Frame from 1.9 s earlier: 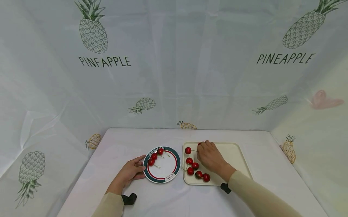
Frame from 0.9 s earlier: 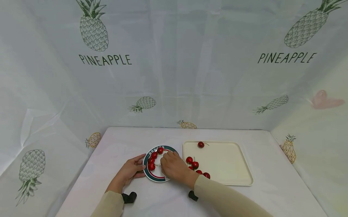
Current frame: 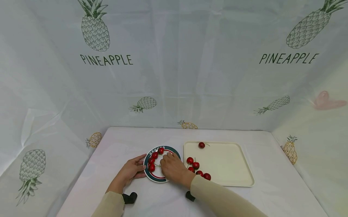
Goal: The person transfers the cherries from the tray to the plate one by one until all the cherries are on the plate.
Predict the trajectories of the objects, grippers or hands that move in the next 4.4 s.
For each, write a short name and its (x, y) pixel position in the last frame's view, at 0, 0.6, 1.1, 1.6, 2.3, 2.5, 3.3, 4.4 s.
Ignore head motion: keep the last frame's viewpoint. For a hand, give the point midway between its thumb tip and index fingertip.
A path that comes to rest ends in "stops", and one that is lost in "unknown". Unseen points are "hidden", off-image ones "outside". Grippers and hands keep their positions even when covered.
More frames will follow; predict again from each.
right hand: (164, 169) (167, 166) (176, 157) (188, 150) (215, 147) (215, 148) (213, 147) (212, 147)

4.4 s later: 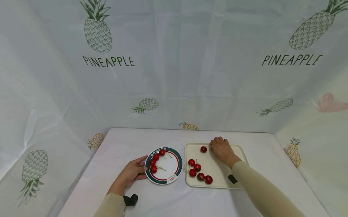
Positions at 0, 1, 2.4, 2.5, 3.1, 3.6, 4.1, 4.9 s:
red cherry: (203, 149) (203, 149) (161, 170) (159, 172) (158, 175) stops
right hand: (214, 148) (215, 150) (172, 169) (171, 170) (170, 175) (170, 175) (177, 164) (203, 169)

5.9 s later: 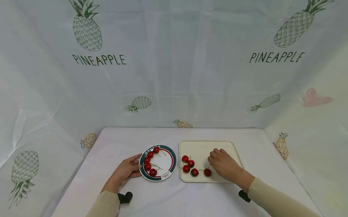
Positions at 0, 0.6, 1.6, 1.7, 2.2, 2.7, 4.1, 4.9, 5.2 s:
red cherry: (208, 172) (209, 163) (197, 155) (193, 156) (168, 165) (160, 173) stops
right hand: (214, 165) (225, 163) (211, 156) (206, 157) (181, 162) (172, 168) (169, 171) (176, 164) (188, 158)

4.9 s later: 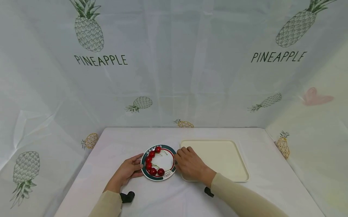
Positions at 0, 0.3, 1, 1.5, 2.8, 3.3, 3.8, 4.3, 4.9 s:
red cherry: (196, 172) (196, 172) (196, 172) (196, 172) (198, 174) (198, 170) (194, 161) (185, 157) (164, 163)
right hand: (178, 163) (190, 157) (207, 167) (209, 172) (210, 171) (211, 169) (207, 160) (198, 156) (176, 161)

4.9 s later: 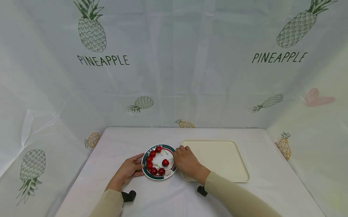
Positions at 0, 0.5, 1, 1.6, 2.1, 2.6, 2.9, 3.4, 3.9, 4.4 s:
right hand: (177, 161) (174, 164) (173, 167) (172, 164) (177, 158) (191, 150) (194, 152) (195, 157) (196, 159) (201, 160)

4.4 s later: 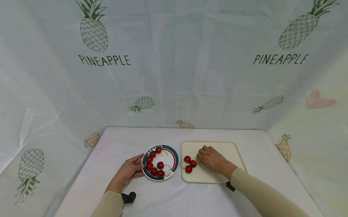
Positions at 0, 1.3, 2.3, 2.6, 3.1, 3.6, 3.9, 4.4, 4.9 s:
red cherry: (193, 163) (194, 160) (193, 151) (191, 151) (183, 151) (173, 153) (167, 154) (159, 157) (158, 159)
right hand: (201, 161) (204, 160) (205, 153) (202, 153) (193, 153) (182, 154) (176, 156) (168, 158) (166, 160)

